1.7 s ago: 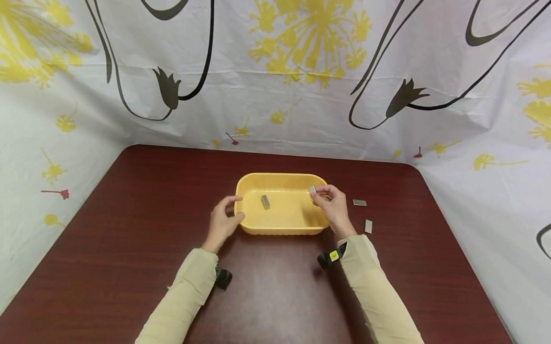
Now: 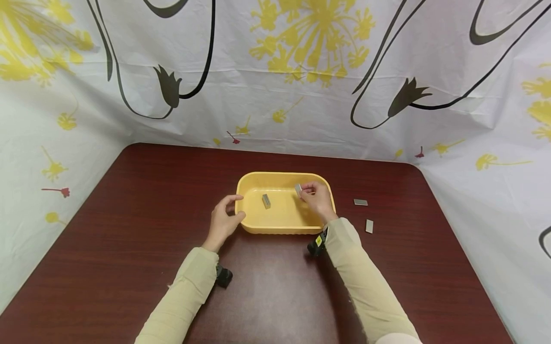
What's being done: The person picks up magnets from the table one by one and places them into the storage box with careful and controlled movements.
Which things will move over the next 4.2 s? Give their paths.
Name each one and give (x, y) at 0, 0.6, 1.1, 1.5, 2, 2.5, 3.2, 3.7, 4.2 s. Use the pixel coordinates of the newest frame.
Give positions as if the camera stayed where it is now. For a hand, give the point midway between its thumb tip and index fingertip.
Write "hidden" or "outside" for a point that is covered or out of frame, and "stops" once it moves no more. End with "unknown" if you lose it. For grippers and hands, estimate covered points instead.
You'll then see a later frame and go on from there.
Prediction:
small silver rectangular magnet: (298, 189) (296, 196) (299, 199) stops
right hand: (305, 190) (303, 197) (304, 197) (306, 191) (308, 188) (315, 190) (335, 198) (349, 202) (365, 209)

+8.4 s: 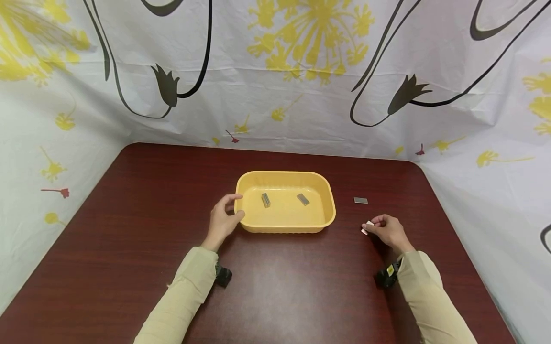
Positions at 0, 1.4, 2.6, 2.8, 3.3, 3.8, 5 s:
small silver rectangular magnet: (367, 227) (368, 228) (368, 231) (368, 230) (370, 230) (372, 228) (358, 215)
right hand: (373, 225) (374, 222) (373, 224) (373, 224) (376, 224) (379, 223) (362, 209)

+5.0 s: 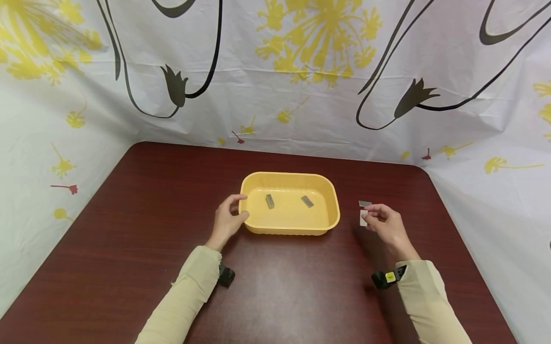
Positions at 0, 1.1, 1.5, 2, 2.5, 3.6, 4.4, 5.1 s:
small silver rectangular magnet: (363, 218) (339, 208) (334, 205) (324, 203) (314, 203) (301, 201) (296, 200) (293, 201)
right hand: (367, 212) (343, 202) (337, 200) (328, 198) (318, 199) (305, 196) (300, 195) (297, 196)

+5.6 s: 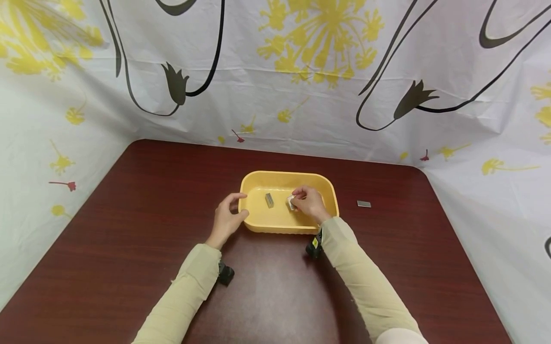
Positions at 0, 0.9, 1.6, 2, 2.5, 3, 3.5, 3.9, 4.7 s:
right hand: (297, 198) (301, 197) (304, 196) (310, 194) (316, 190) (323, 191) (331, 191) (337, 190) (351, 192)

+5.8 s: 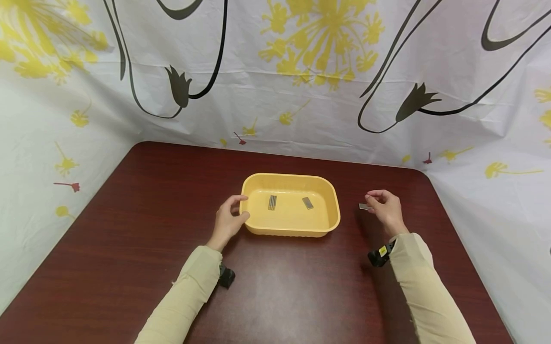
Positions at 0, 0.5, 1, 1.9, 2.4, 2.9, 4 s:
right hand: (372, 195) (375, 196) (374, 199) (375, 200) (374, 203) (373, 206) (374, 208)

